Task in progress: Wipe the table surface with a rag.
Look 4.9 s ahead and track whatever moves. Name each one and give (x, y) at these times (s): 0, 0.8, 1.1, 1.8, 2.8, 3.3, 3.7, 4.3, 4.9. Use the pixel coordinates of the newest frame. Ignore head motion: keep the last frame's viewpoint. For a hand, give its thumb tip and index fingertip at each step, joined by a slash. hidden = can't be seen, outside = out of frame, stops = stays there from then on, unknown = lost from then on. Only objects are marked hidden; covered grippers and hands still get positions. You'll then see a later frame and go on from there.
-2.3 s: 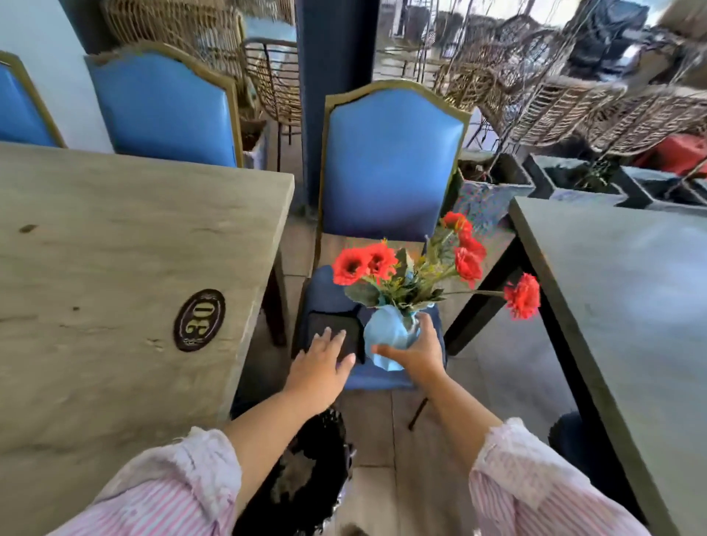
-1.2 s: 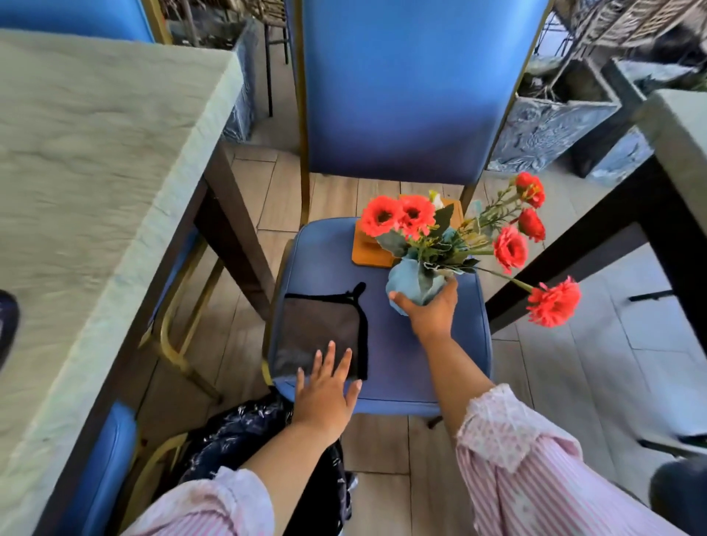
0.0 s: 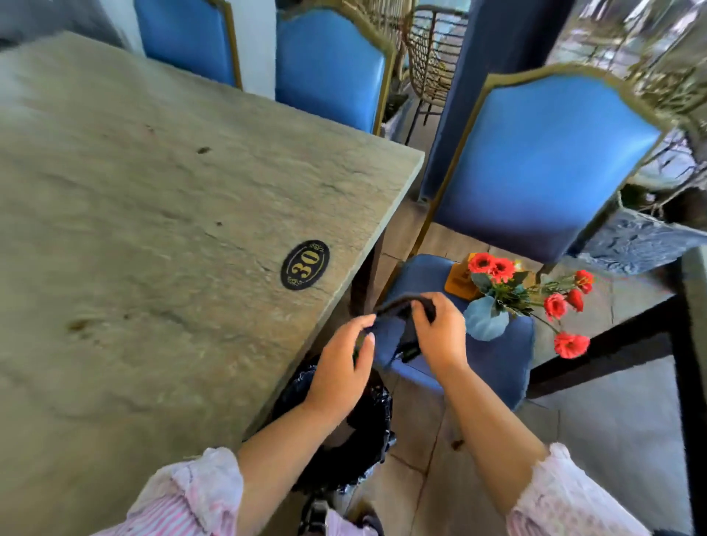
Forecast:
dark grey folded rag: (394, 329) (119, 376) (116, 381) (198, 305) (117, 349) (94, 348) (23, 316) (51, 312) outside
left hand: (374, 333)/(377, 314) (12, 376)/outside (29, 355)/(16, 325) (14, 341)/(7, 315) (25, 313)/(35, 276) outside/(19, 282) outside outside/(1, 256) outside
right hand: (416, 301)/(414, 300) (58, 403)/(108, 403) (37, 406)/(86, 344) (151, 303)/(173, 274) (69, 336)/(114, 306) (57, 330)/(111, 301) outside/(45, 274) (22, 302)/(67, 272) outside

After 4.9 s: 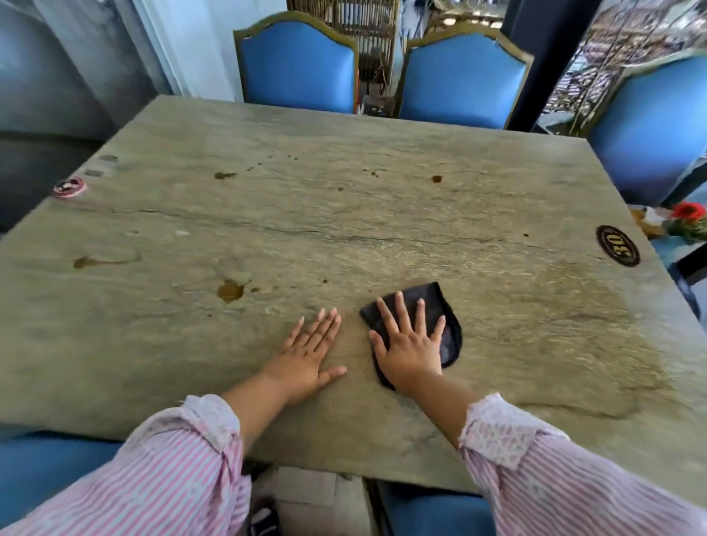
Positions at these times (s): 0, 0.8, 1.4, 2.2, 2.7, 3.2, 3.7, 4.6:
dark grey folded rag: (412, 330) (426, 336) (391, 282) (329, 300) (322, 324) (277, 336) (247, 327) (227, 253)
left hand: (346, 369)/(336, 310) (253, 355)/(261, 303) (262, 352)/(259, 301) (263, 329)/(243, 281) (339, 321)/(339, 284) (294, 335)/(296, 308) (268, 328)/(266, 296) (250, 251)/(236, 229)
right hand: (373, 329)/(383, 295) (393, 314)/(414, 296) (357, 271)/(372, 252) (287, 295)/(302, 269) (381, 279)/(384, 269) (339, 287)/(348, 276) (338, 293)/(349, 279) (331, 276)/(338, 263)

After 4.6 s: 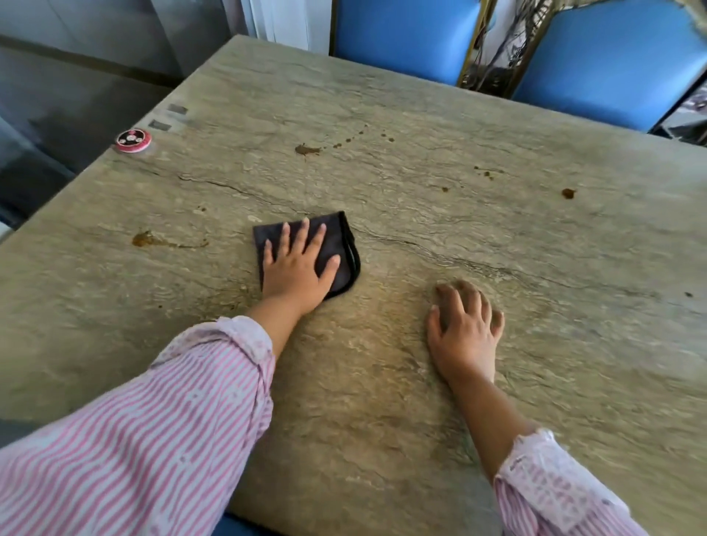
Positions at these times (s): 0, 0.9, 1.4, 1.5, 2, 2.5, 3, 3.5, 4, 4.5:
dark grey folded rag: (307, 254) (367, 285) (378, 296) (376, 332) (238, 415) (42, 348) (119, 322) (29, 296) (35, 289) (82, 301)
left hand: (336, 257)/(321, 225) (393, 298)/(395, 261) (408, 308)/(405, 268) (402, 355)/(409, 309) (223, 468)/(278, 402) (34, 377)/(98, 295) outside/(10, 275) outside outside outside
right hand: (434, 309)/(441, 290) (436, 306)/(462, 275) (452, 307)/(473, 275) (458, 306)/(476, 277) (293, 339)/(301, 312) (118, 330)/(125, 306) (92, 336)/(120, 288) outside outside/(15, 267) (55, 317)/(67, 277)

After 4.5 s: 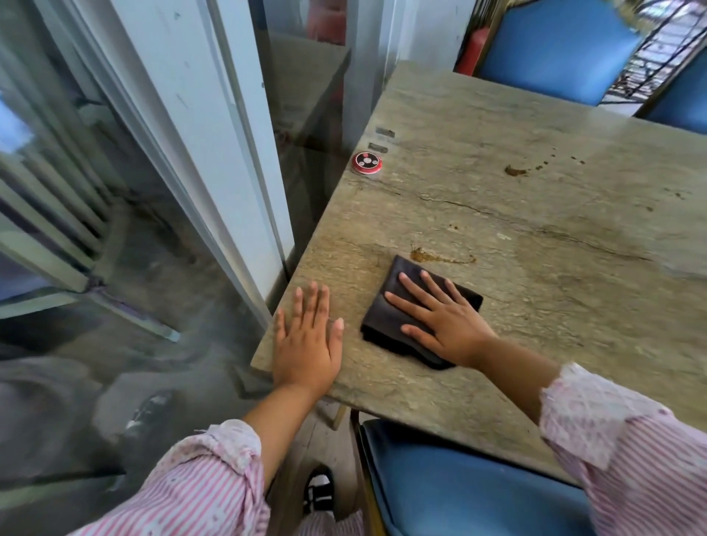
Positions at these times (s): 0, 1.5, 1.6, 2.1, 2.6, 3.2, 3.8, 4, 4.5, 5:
dark grey folded rag: (420, 312) (445, 231) (445, 261) (427, 226) (400, 216) (408, 234) (510, 259) (590, 253) (531, 257) (570, 268)
left hand: (337, 322)/(320, 283) (386, 272)/(367, 241) (387, 275)/(366, 245) (391, 270)/(364, 240) (388, 270)/(363, 238) (391, 269)/(359, 236) (470, 245)/(444, 222) (476, 254)/(453, 226) (479, 254)/(450, 225) (488, 269)/(462, 242)
right hand: (403, 326)/(388, 290) (416, 227)/(427, 204) (419, 264)/(423, 233) (400, 224)/(406, 200) (374, 217)/(380, 193) (381, 235)/(385, 209) (484, 251)/(494, 226) (564, 240)/(580, 223) (507, 251)/(511, 228) (546, 265)/(545, 239)

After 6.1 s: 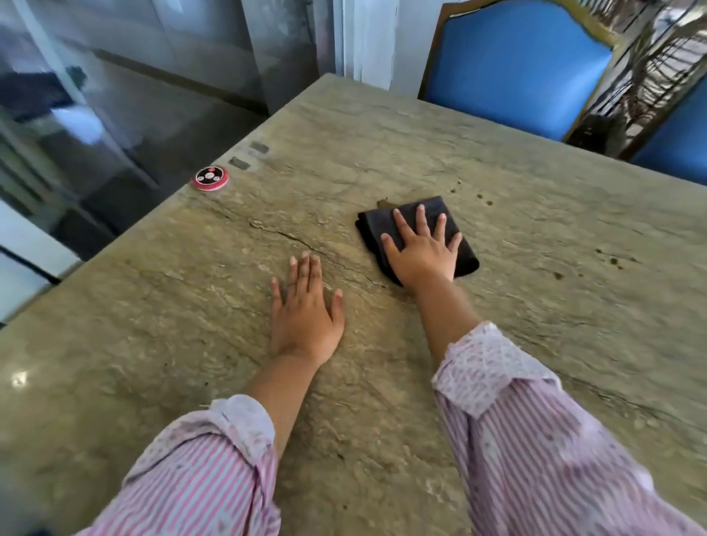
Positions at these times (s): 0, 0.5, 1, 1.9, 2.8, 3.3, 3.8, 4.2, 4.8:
dark grey folded rag: (416, 240) (406, 217) (386, 229) (368, 187) (389, 243) (391, 274) (450, 231) (446, 196) (452, 210)
left hand: (334, 286)/(309, 251) (327, 283)/(302, 251) (312, 274)/(288, 251) (267, 280)/(244, 254) (267, 278)/(246, 253) (434, 283)/(423, 250) (487, 250)/(482, 221) (486, 209)/(478, 187) (489, 226)/(486, 203)
right hand: (383, 234)/(396, 210) (374, 210)/(386, 189) (353, 224)/(363, 201) (340, 183)/(352, 165) (359, 236)/(372, 213) (502, 301)/(498, 278) (501, 304)/(494, 274) (500, 305)/(500, 280) (513, 302)/(518, 279)

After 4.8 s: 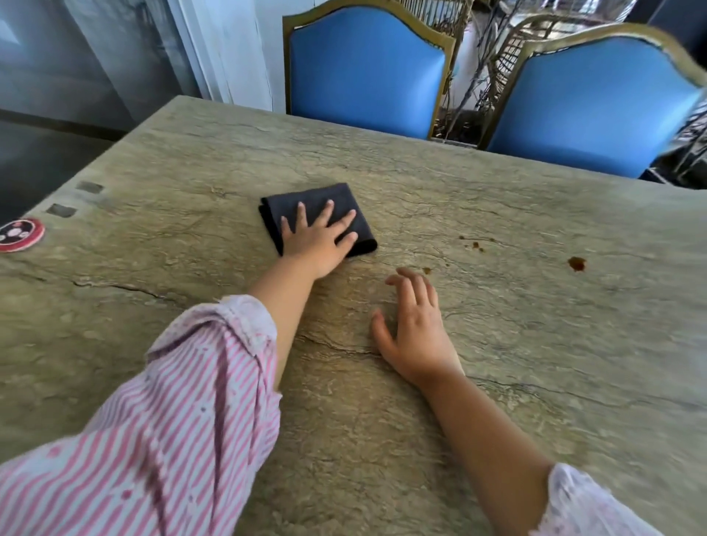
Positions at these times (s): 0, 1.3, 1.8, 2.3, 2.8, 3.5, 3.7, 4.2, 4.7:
dark grey folded rag: (317, 222) outside outside outside outside outside outside outside outside
left hand: (355, 232)/(351, 208) outside outside outside outside outside outside outside outside
right hand: (376, 309)/(386, 282) outside/(339, 526) outside outside outside outside outside outside outside

